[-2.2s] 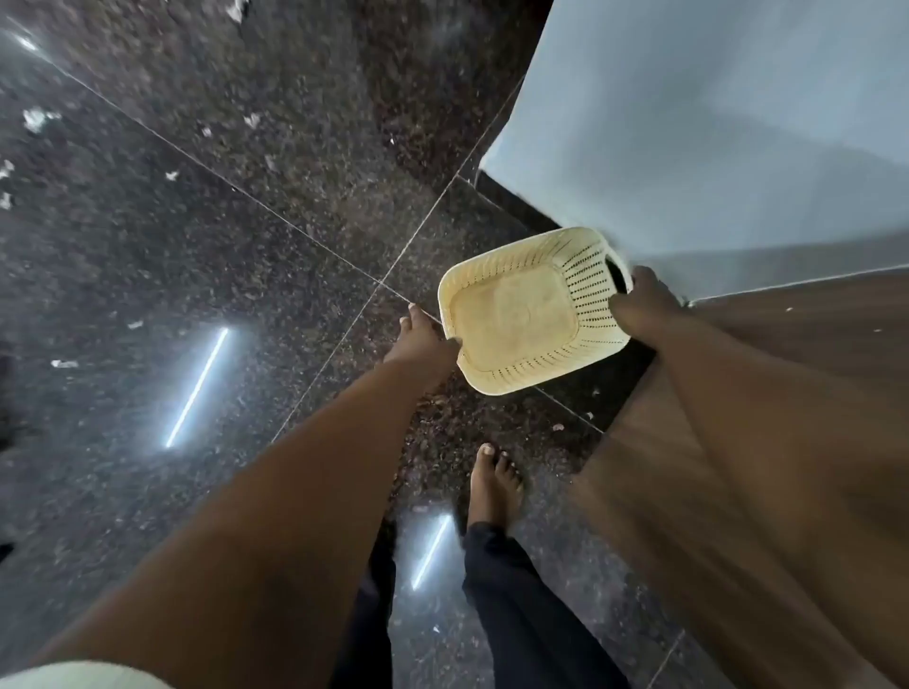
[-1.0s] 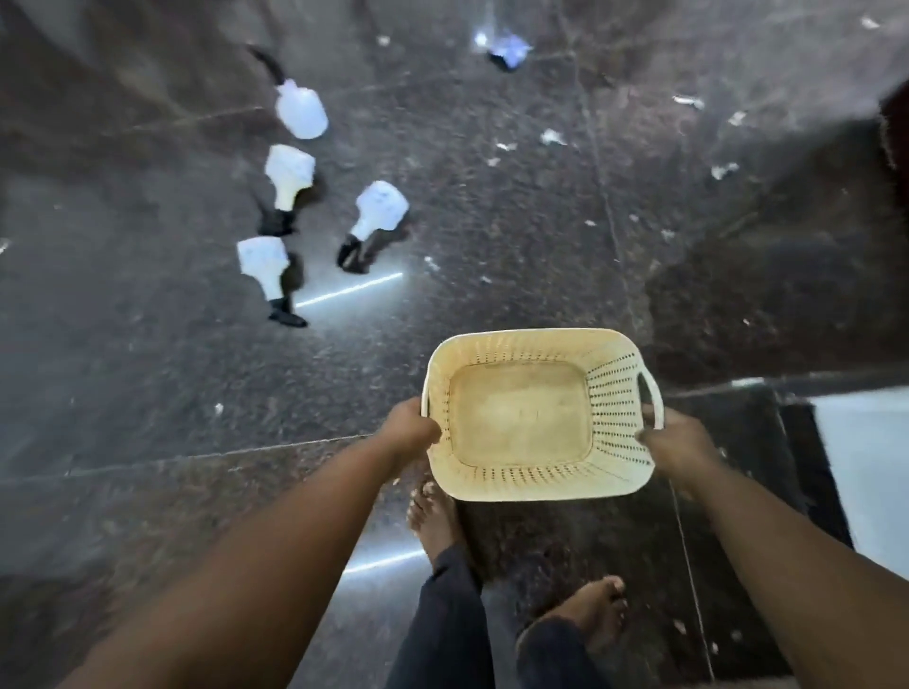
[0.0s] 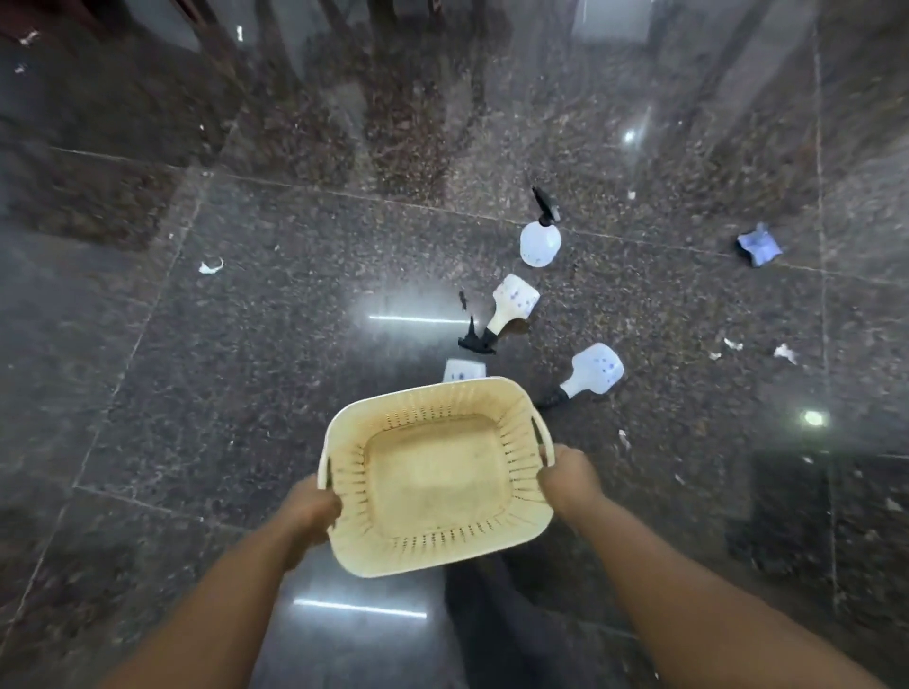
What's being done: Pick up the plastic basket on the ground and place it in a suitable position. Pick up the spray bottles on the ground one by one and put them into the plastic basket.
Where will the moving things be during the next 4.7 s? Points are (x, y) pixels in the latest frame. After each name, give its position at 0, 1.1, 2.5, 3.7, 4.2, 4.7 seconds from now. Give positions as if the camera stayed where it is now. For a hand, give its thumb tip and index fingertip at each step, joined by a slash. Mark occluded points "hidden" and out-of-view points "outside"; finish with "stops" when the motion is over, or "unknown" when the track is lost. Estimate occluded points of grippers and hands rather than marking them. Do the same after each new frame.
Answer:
cream plastic basket: (436, 476) (396, 275) (412, 267) stops
white spray bottle with black trigger: (464, 372) (464, 372) (464, 372) (372, 300) (386, 235) (405, 242)
white spray bottle with black trigger: (589, 374) (589, 374) (589, 374) (459, 290) (417, 237) (435, 249)
left hand: (328, 514)/(348, 493) (421, 214)/(423, 217) (470, 408)/(499, 406) (367, 291)/(379, 283) (383, 228)/(387, 215) (400, 239)/(407, 228)
right hand: (551, 477)/(534, 469) (366, 321)/(371, 326) (557, 408)/(552, 378) (469, 265)/(474, 264) (418, 218)/(425, 221) (438, 230)/(443, 234)

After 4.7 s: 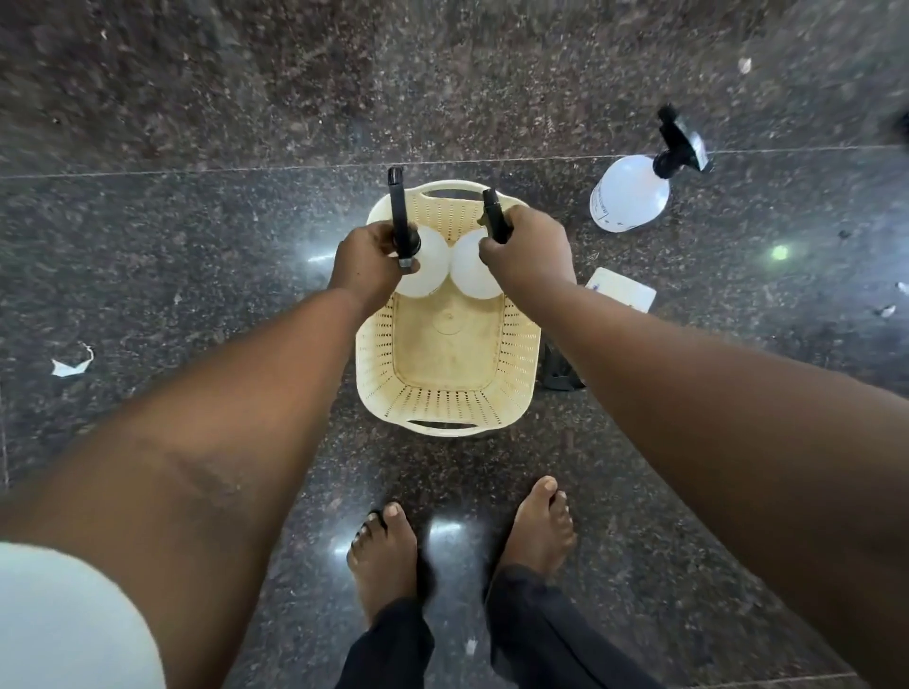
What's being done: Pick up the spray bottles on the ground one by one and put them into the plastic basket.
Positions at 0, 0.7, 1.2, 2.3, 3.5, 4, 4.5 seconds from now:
white spray bottle with black trigger: (418, 259) (422, 297) (419, 299) (413, 284) stops
yellowish spray bottle with black trigger: (615, 296) (615, 296) (615, 296) (615, 296) (529, 462) (428, 394) (428, 365)
white spray bottle with black trigger: (632, 190) (632, 190) (632, 190) (634, 191) (570, 274) (491, 329) (481, 322)
left hand: (416, 265)/(424, 240) (405, 308)/(422, 298) (396, 303)/(420, 293) (576, 395)/(597, 368) (487, 519)/(514, 477) (418, 410)/(428, 374) (419, 378)/(428, 356)
right hand: (494, 240)/(498, 240) (500, 238)/(491, 234) (487, 226)/(464, 229) (658, 190)/(691, 120) (670, 235)/(661, 200) (526, 335)/(524, 317) (501, 319)/(507, 310)

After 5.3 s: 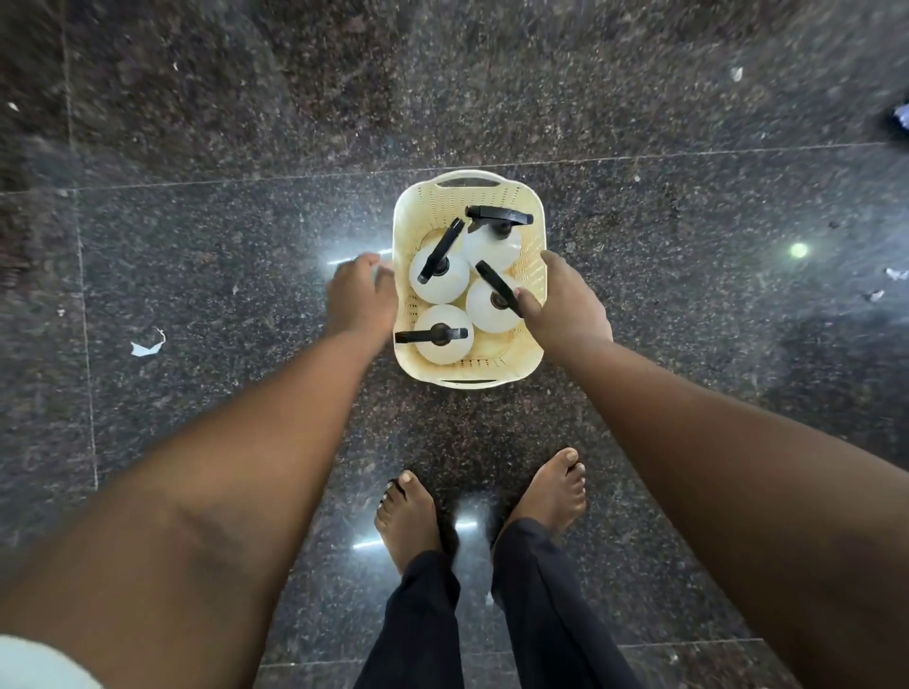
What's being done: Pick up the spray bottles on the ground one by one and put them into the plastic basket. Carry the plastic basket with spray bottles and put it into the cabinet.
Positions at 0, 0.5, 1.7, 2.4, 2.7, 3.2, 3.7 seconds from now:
cream plastic basket: (469, 280) (471, 281) (652, 470) outside outside outside outside
white spray bottle with black trigger: (439, 271) (439, 271) (574, 443) outside outside outside outside
white spray bottle with black trigger: (493, 243) (493, 243) (629, 365) outside outside outside outside
yellowish spray bottle with black trigger: (443, 334) (443, 334) (644, 528) outside outside outside outside
white spray bottle with black trigger: (496, 301) (496, 301) (695, 449) outside outside outside outside
left hand: (387, 263)/(379, 258) (463, 166)/(456, 142) (696, 310)/(606, 320) outside outside outside outside
right hand: (519, 285)/(545, 249) (502, 375)/(537, 378) (750, 576)/(716, 557) outside outside outside outside

